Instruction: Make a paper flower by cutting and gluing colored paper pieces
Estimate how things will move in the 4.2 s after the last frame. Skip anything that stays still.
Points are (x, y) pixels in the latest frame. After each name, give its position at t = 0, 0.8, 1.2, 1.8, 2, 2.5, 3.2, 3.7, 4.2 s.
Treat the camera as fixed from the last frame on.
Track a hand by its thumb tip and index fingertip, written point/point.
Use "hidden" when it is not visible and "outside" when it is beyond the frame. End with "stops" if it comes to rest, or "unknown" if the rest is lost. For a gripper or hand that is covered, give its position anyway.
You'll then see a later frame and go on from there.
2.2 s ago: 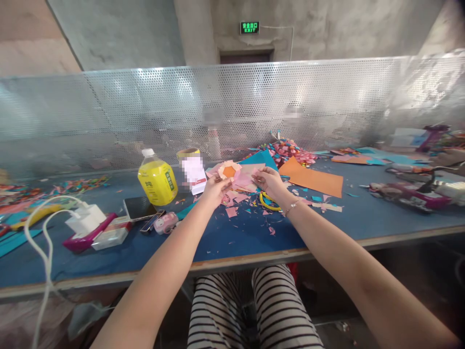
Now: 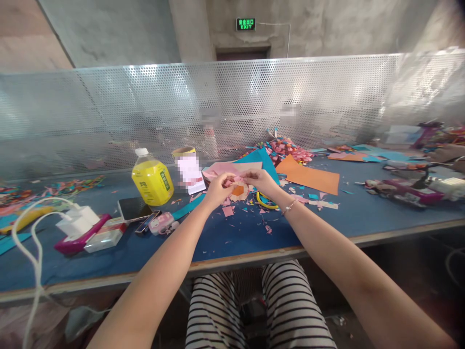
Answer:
small pink paper petal: (238, 179) (238, 180) (238, 182) (238, 181) (238, 181) (238, 180) (239, 182) (248, 175) (235, 176)
left hand: (236, 186)/(236, 177) (236, 188)/(238, 181) (240, 188)/(237, 183) (238, 186)/(235, 184) (237, 186)/(235, 184) (237, 185)/(234, 185) (238, 185)/(236, 184) (233, 178)/(227, 177) (235, 178)/(228, 177)
right hand: (243, 180)/(241, 179) (241, 181)/(242, 181) (241, 182)/(241, 183) (240, 181)/(241, 183) (241, 182)/(241, 184) (244, 179)/(244, 182) (243, 183)/(242, 185) (251, 174)/(252, 178) (239, 179)/(236, 175)

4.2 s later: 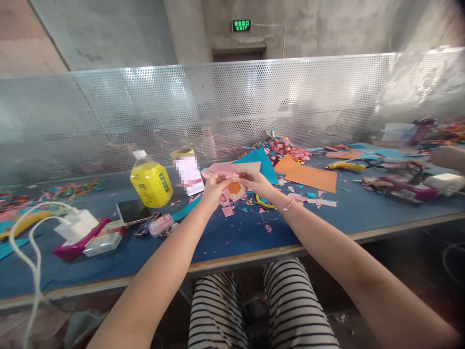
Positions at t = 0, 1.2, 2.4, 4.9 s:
paper flower with orange center: (234, 187) (238, 186) (231, 174) (231, 176)
small pink paper petal: (234, 176) (238, 178) (228, 167) hidden

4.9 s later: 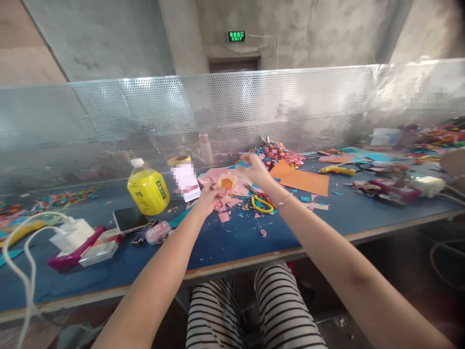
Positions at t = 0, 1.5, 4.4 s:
paper flower with orange center: (227, 183) (236, 200) (236, 200)
left hand: (226, 189)/(217, 185) (223, 187)/(220, 186) (205, 199)/(210, 195)

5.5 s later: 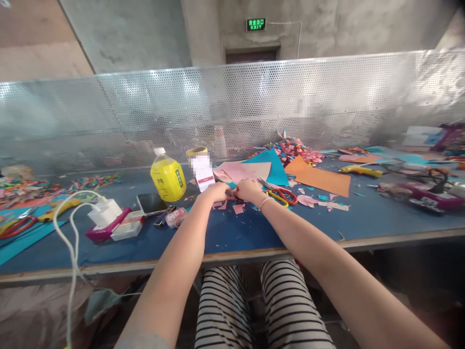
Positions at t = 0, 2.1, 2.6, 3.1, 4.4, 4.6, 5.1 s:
small pink paper petal: hidden (240, 165) (238, 167) (247, 172) stops
yellow hot glue gun: (363, 171) hidden (295, 140) (289, 151) (271, 159) stops
left hand: (227, 198)/(230, 197) (241, 170)/(240, 170) (239, 171)/(237, 172) (248, 176)/(250, 175) (249, 175)/(247, 177) (250, 175)/(247, 177) (248, 174)/(240, 174)

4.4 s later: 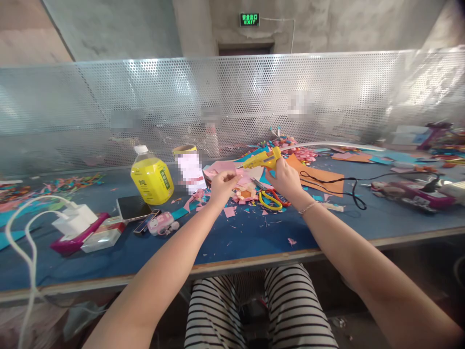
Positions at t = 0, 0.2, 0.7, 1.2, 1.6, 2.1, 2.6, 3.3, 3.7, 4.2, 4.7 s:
left hand: (241, 176)/(238, 178) (241, 176)/(239, 178) (239, 175)/(231, 175) (236, 172)/(230, 168) (235, 171)/(229, 168) (236, 171)/(232, 171) (236, 172)/(233, 171) (238, 174)/(233, 172) (238, 174)/(231, 171) stops

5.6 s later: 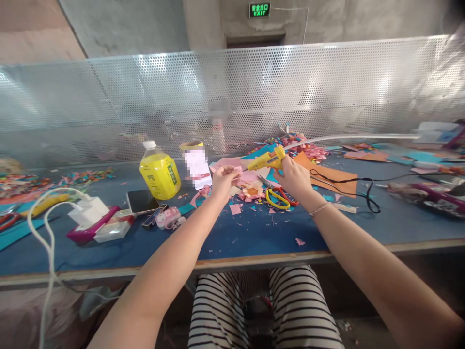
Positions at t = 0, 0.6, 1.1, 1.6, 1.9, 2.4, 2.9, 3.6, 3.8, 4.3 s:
paper flower with orange center: (252, 192) (252, 192) (252, 192) (252, 192) (252, 192) (252, 192) (252, 192) (252, 192) (254, 190) (248, 176)
small pink paper petal: (238, 170) (237, 169) (237, 171) (235, 170) (243, 173) (249, 175) (251, 174) (277, 166) stops
yellow hot glue gun: (269, 159) (268, 159) (292, 156) (324, 166) (324, 172) stops
left hand: (241, 169)/(234, 169) (242, 170)/(234, 170) (239, 172)/(233, 170) (238, 172)/(231, 170) (247, 176)/(237, 171) (252, 178)/(242, 174) (253, 177)/(243, 174) (252, 197)/(247, 192) (253, 196)/(248, 185) (245, 179)/(239, 171)
right hand: (276, 170)/(279, 165) (276, 170)/(279, 165) (289, 167)/(295, 163) (321, 163)/(321, 158) (256, 179)/(256, 175) (252, 180)/(255, 179) (254, 177)/(255, 179) (277, 165)/(281, 167) stops

